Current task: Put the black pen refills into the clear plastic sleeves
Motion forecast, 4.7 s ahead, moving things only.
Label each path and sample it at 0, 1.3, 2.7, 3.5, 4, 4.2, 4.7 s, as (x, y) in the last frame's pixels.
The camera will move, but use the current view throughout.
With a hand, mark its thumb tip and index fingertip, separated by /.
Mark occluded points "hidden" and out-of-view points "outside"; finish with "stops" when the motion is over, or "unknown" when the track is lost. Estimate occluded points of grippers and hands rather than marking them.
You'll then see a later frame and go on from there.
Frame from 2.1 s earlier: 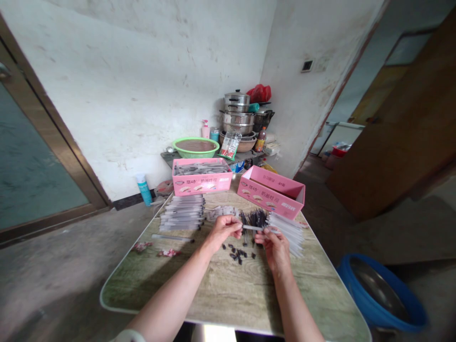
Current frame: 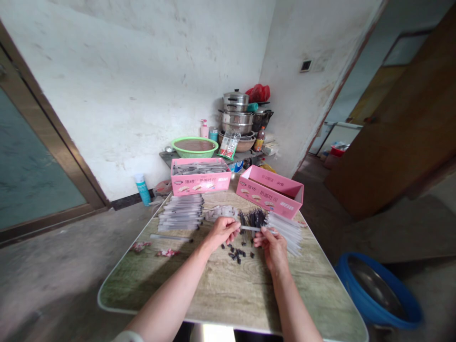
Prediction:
clear plastic pen sleeve: (252, 228) (260, 238) (256, 250) (197, 208) (165, 202) (166, 201) (168, 200)
left hand: (242, 223)/(238, 232) (240, 228)/(239, 225) (245, 226)/(242, 226) (207, 201)/(205, 201) (168, 204)/(165, 203) (168, 205)/(164, 203) (173, 203)/(169, 197)
right hand: (262, 228)/(263, 232) (262, 226)/(257, 227) (252, 235)/(245, 242) (265, 227)/(257, 227) unknown

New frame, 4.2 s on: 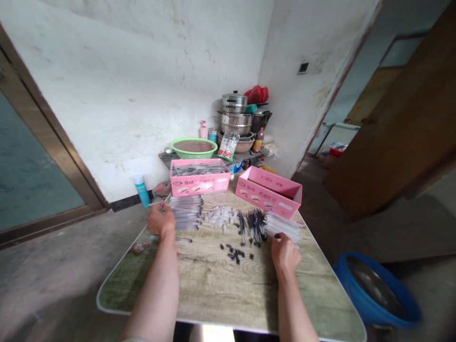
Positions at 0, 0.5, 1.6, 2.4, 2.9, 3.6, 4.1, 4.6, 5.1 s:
clear plastic pen sleeve: hidden (281, 231) (265, 240) (264, 238) (268, 228) (268, 227) (258, 228) (263, 229) (264, 229)
black pen refill: hidden hidden hidden (247, 228) (228, 213) (245, 221) hidden hidden hidden
left hand: (168, 206)/(164, 204) (172, 204)/(169, 198) (244, 238)/(244, 242) (245, 229)/(247, 232) (229, 213)/(226, 213) (235, 217)/(234, 218) (244, 230)/(251, 218) (243, 242)/(243, 244) (245, 230)/(247, 231)
right hand: (276, 238)/(276, 237) (276, 230)/(277, 232) (271, 227)/(272, 232) (270, 227)/(270, 233) (275, 229)/(278, 232) (275, 230)/(278, 232) (267, 229)/(271, 231) (272, 230)/(275, 233) (272, 229)/(274, 232)

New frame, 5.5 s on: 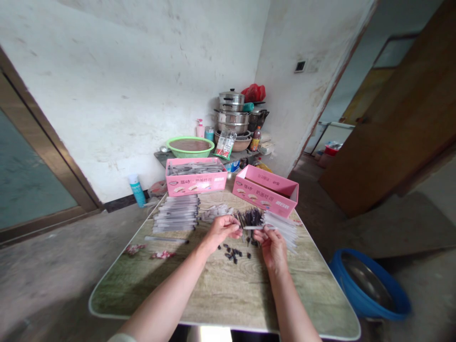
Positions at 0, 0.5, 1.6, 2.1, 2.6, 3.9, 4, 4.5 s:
left hand: (241, 226)/(239, 225) (243, 228)/(240, 228) (242, 225)/(238, 228) (241, 223)/(238, 231) (243, 227)/(238, 233) (245, 234)/(240, 237) (246, 237)/(242, 239) (214, 215)/(219, 213)
right hand: (264, 228)/(267, 228) (262, 228)/(264, 227) (260, 227)/(262, 227) (260, 227)/(261, 227) (260, 227)/(261, 228) (258, 227)/(259, 231) stops

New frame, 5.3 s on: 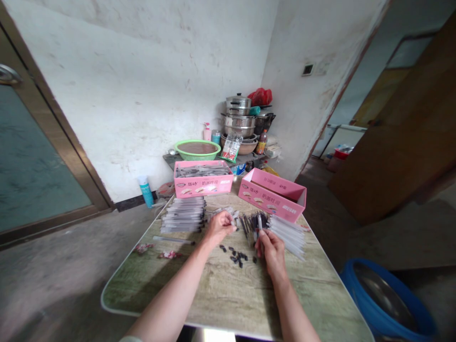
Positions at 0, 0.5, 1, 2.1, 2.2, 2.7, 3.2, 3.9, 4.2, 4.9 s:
clear plastic pen sleeve: (260, 229) (245, 239) (244, 237) (244, 233) (245, 235) (167, 204) (185, 204) hidden hidden hidden
left hand: (237, 229)/(232, 224) (235, 220)/(230, 219) (237, 222)/(231, 222) (239, 221)/(236, 221) (226, 211)/(224, 212) (170, 207)/(168, 205) (187, 205)/(187, 198) (234, 233)/(237, 229) (230, 231)/(234, 228) (234, 225)/(237, 221)
right hand: (260, 233)/(256, 234) (247, 240)/(242, 235) (246, 240)/(241, 235) (249, 237)/(246, 250) (251, 236)/(248, 247) (275, 232)/(271, 237) (254, 239)/(258, 241) (277, 242)/(280, 241) (276, 240)/(279, 240) (272, 232)/(269, 235)

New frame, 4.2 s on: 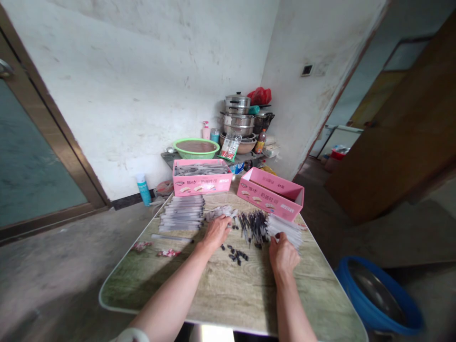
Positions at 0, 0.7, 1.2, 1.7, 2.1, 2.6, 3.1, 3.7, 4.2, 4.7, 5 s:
clear plastic pen sleeve: hidden (264, 238) (263, 240) (262, 240) (264, 234) (277, 231) (266, 230) (247, 228) (260, 223) (245, 226) (244, 227)
black pen refill: hidden hidden hidden (237, 225) (233, 215) (248, 228) (248, 231) hidden hidden hidden hidden
left hand: (229, 230)/(233, 227) (233, 223)/(235, 219) (242, 234)/(244, 226) (234, 229)/(240, 228) (226, 222)/(231, 218) (234, 229)/(237, 229) (240, 232)/(240, 230) (236, 219)/(236, 218) (234, 242)/(234, 242) (231, 217)/(232, 216) (233, 218)/(233, 218)
right hand: (274, 238)/(276, 238) (270, 230)/(267, 233) (269, 230)/(267, 233) (266, 228)/(265, 233) (274, 229)/(275, 233) (286, 233)/(289, 238) (275, 229)/(277, 234) (258, 234)/(258, 237) (265, 231)/(264, 235) (256, 233)/(255, 235) (254, 234)/(254, 236)

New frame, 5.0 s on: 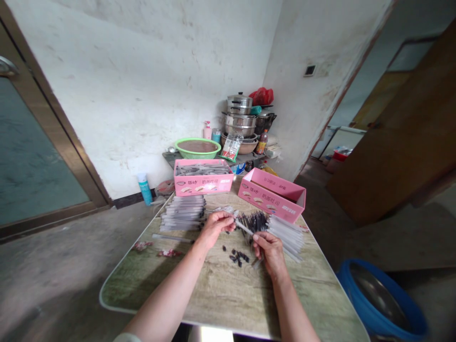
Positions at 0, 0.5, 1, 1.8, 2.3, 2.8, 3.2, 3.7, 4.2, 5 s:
left hand: (234, 219)/(234, 219) (235, 222)/(235, 221) (236, 223)/(235, 222) (232, 219)/(232, 219) (233, 220)/(231, 219) (233, 220)/(232, 220) (233, 221)/(232, 222) (230, 233)/(233, 232) (226, 224)/(230, 225) (229, 228)/(234, 225)
right hand: (256, 236)/(255, 238) (256, 236)/(255, 239) (257, 234)/(255, 243) (258, 233)/(257, 237) (259, 232)/(257, 235) (260, 232)/(258, 237) (259, 232)/(257, 234) (267, 230)/(266, 237) (269, 230)/(268, 236) (265, 231)/(265, 231)

